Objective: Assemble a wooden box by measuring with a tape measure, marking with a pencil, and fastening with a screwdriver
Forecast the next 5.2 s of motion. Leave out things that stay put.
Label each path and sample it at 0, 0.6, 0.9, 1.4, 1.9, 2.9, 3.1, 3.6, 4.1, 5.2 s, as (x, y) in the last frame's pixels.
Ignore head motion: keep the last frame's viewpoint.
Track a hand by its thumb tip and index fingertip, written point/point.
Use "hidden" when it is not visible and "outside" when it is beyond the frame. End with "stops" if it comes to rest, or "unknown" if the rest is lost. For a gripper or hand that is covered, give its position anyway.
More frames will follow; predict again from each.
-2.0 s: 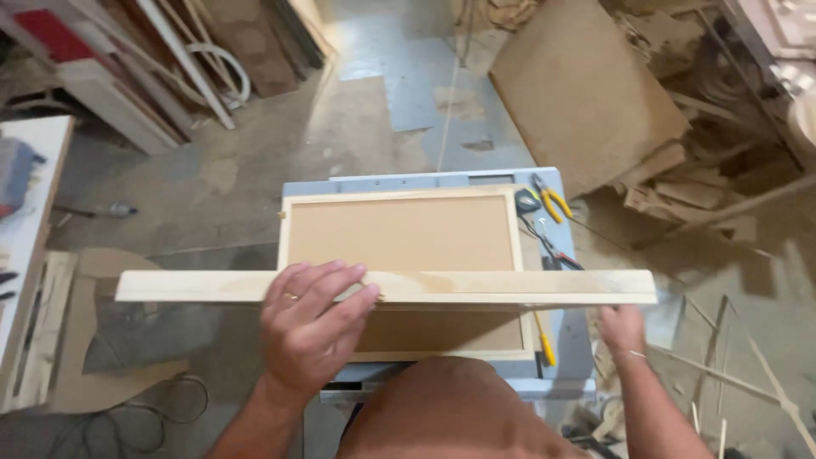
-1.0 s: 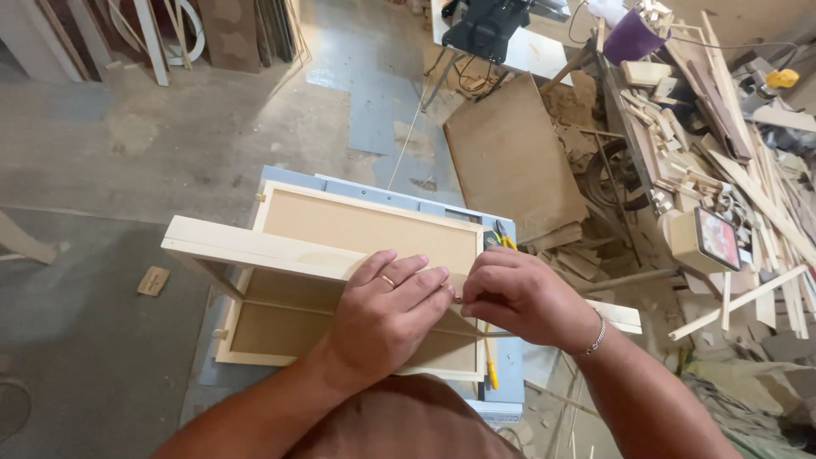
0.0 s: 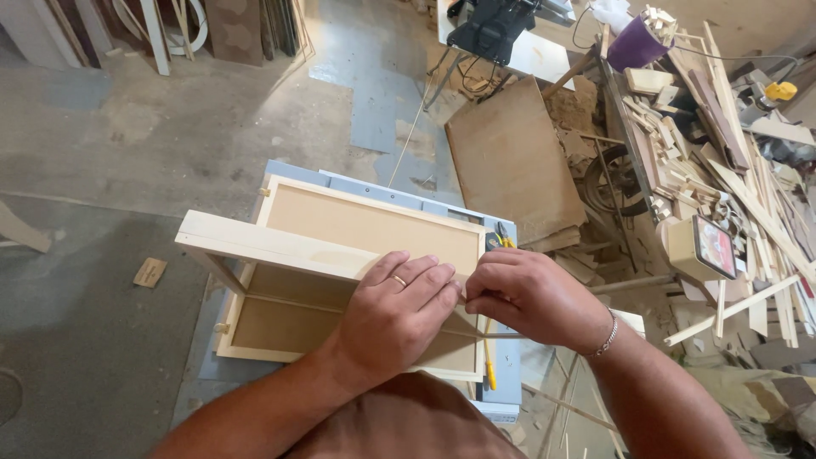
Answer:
right hand: (464, 304)/(474, 301) (470, 306)/(482, 302) (464, 304)/(474, 303) (463, 302)/(471, 303) (458, 304)/(474, 305) (465, 310)/(461, 305) (464, 306)/(462, 302) (460, 308)/(456, 301) (469, 297)/(466, 296) (465, 304)/(463, 308)

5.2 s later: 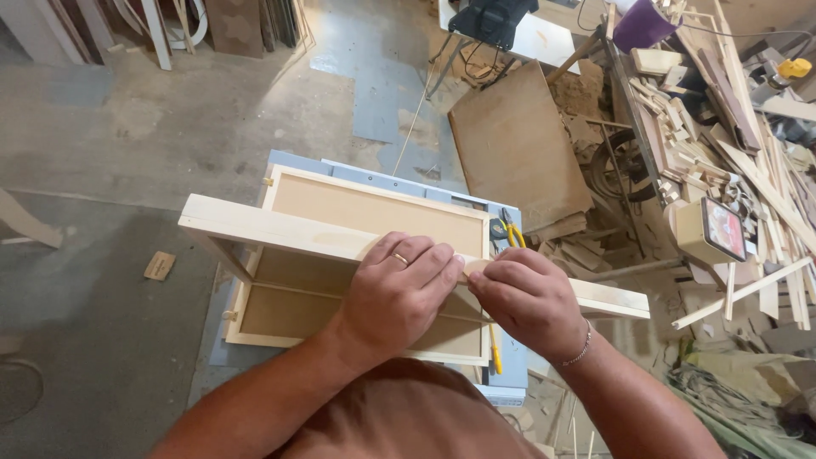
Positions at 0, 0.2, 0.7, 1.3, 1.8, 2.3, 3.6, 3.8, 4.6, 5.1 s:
folded wooden box: (398, 272) (402, 269) (431, 272) (469, 295) (338, 281) (488, 280) (397, 307) (394, 304) (395, 300) (396, 293)
black-handled screwdriver: hidden hidden hidden (530, 280) (539, 288) hidden (564, 319) (550, 317) (548, 353) (555, 351)
small brass hook latch: hidden hidden (474, 278) (449, 278) (295, 263) (472, 272) (465, 310) (461, 310) (461, 305) (464, 296)
left hand: (452, 269)/(458, 262) (455, 268)/(460, 260) (462, 277)/(465, 263) (445, 286)/(448, 264) (301, 274)/(309, 241) (467, 277)/(471, 263) (473, 309)/(458, 298) (472, 309)/(456, 298) (472, 306)/(457, 293) (471, 294)/(457, 284)
right hand: (471, 283)/(470, 287) (472, 284)/(470, 287) (505, 283)/(507, 269) (560, 337)/(555, 342) (511, 302)/(516, 299) (533, 295)/(535, 285) (555, 286)/(564, 265) (543, 288)/(549, 264) (525, 310)/(550, 301) (548, 334)/(569, 308)

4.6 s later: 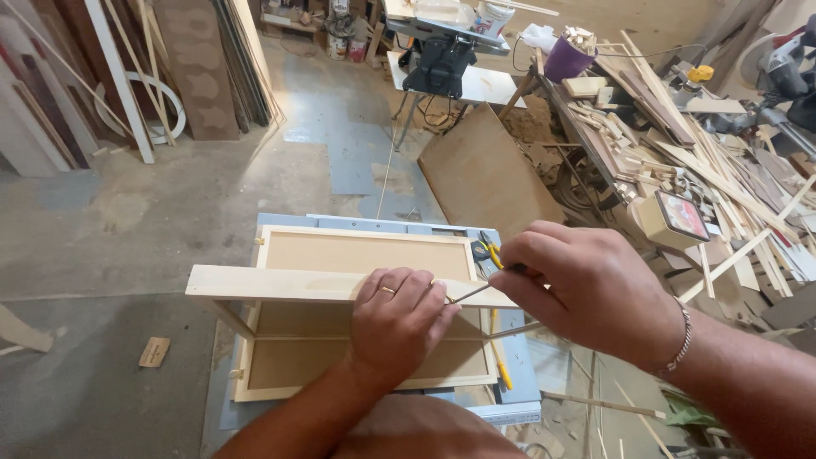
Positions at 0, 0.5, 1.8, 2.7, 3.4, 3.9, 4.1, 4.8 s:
black-handled screwdriver: (500, 278) (510, 284) (503, 273) (514, 265) (516, 285) (516, 283) (511, 284) (521, 271)
right hand: (495, 278)/(513, 267) (520, 299)/(532, 274) (497, 291)/(515, 257) (509, 278)/(534, 257) (515, 301)/(550, 291) (501, 305)/(543, 287) (514, 303)/(520, 281) (503, 293)/(545, 266)

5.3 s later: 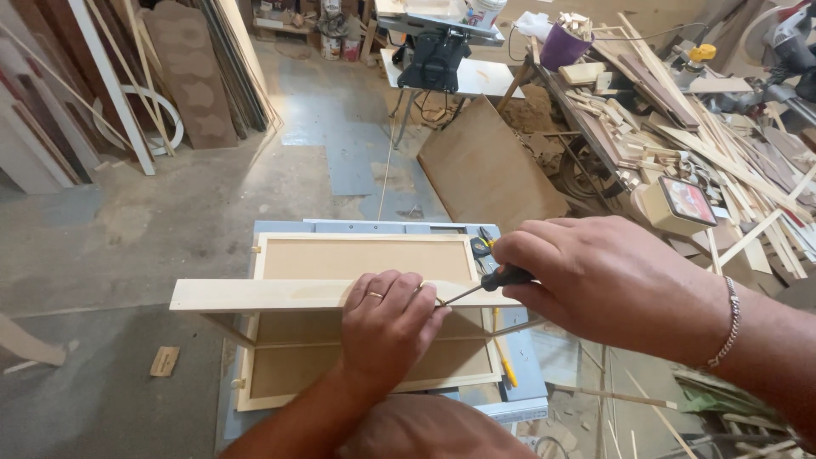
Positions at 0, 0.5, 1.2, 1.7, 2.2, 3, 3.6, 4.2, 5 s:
folded wooden box: (383, 311) (383, 311) (381, 308) (382, 307) (387, 308) (410, 297) (413, 300) (395, 301) (388, 302)
black-handled screwdriver: (493, 280) (493, 281) (493, 272) (493, 268) (492, 267) (517, 232) (510, 254) (496, 255) (489, 258)
left hand: (446, 299)/(430, 295) (447, 304)/(428, 300) (446, 300)/(423, 294) (439, 295)/(419, 288) (442, 296)/(420, 293) (431, 290)/(420, 289) (450, 289)/(426, 276) (438, 290)/(421, 282) (435, 293)/(421, 283)
right hand: (505, 292)/(513, 261) (510, 291)/(511, 258) (494, 283)/(523, 250) (494, 280)/(529, 245) (493, 277)/(521, 246) (533, 233)/(535, 228) (537, 253)/(528, 223) (512, 257)/(512, 232) (505, 260)/(499, 243)

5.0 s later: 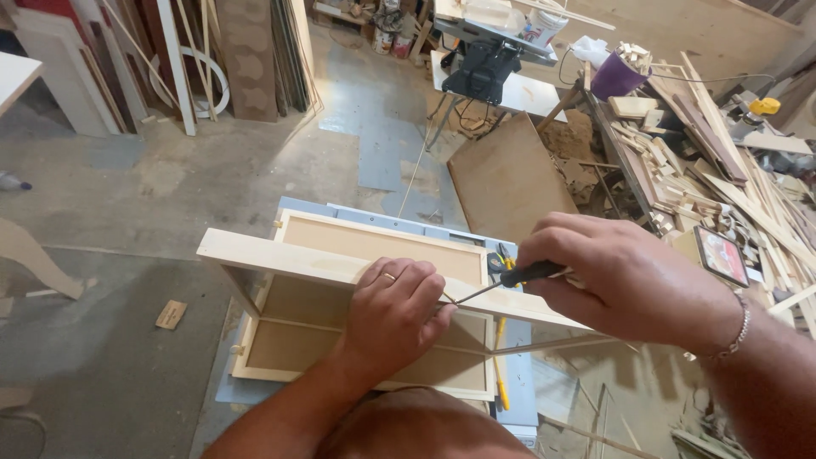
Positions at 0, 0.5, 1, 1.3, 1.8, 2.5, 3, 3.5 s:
folded wooden box: (400, 302) (399, 300) (401, 297) (402, 297) (412, 298) (432, 299) (439, 299) (429, 299)
black-handled screwdriver: (513, 278) (507, 274) (511, 277) (509, 273) (568, 243) (557, 252) (555, 254) (550, 254)
left hand: (449, 302)/(437, 290) (450, 302)/(436, 292) (451, 298)/(435, 288) (451, 295)/(436, 286) (435, 291)/(440, 285) (437, 297)/(436, 280) (446, 306)/(435, 300) (428, 272)/(423, 274)
right hand: (529, 283)/(525, 265) (525, 279)/(513, 258) (523, 284)/(529, 268) (516, 277)/(539, 259) (589, 247)/(587, 247) (582, 254)/(577, 244) (575, 254)/(571, 248) (571, 255)/(567, 248)

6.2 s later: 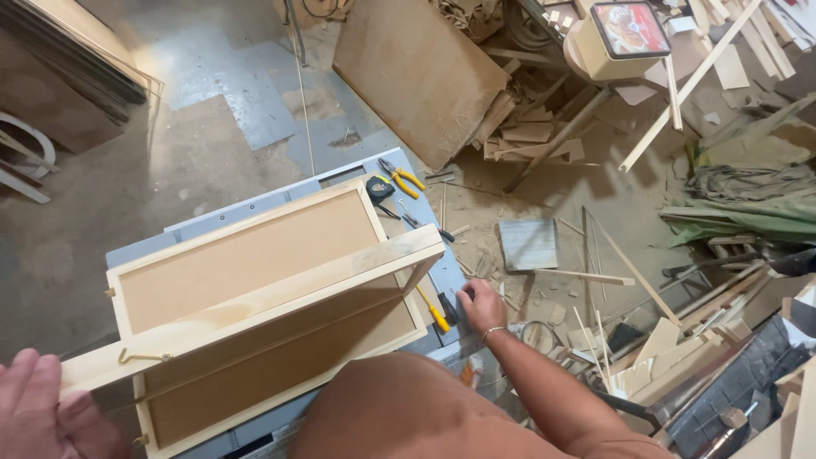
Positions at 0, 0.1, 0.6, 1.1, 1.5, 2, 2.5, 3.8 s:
folded wooden box: (204, 344) (206, 345) (198, 338) (180, 351) (187, 349) (166, 354) (81, 384) (41, 409)
small brass hook latch: (143, 357) (146, 355) (157, 341) (158, 348) (170, 335) (174, 335) (116, 363) (73, 363)
left hand: (79, 388)/(61, 385) (78, 388)/(53, 366) (41, 400)/(28, 356) outside outside (13, 398)/(8, 381) (88, 367)/(70, 363) (49, 368)/(53, 377)
right hand: (459, 290)/(463, 293) (462, 290)/(468, 289) (473, 282)/(476, 288) (451, 212)/(441, 218) (445, 201)/(441, 212) (443, 196)/(438, 206) (158, 327)/(155, 329) (86, 347)/(83, 348)

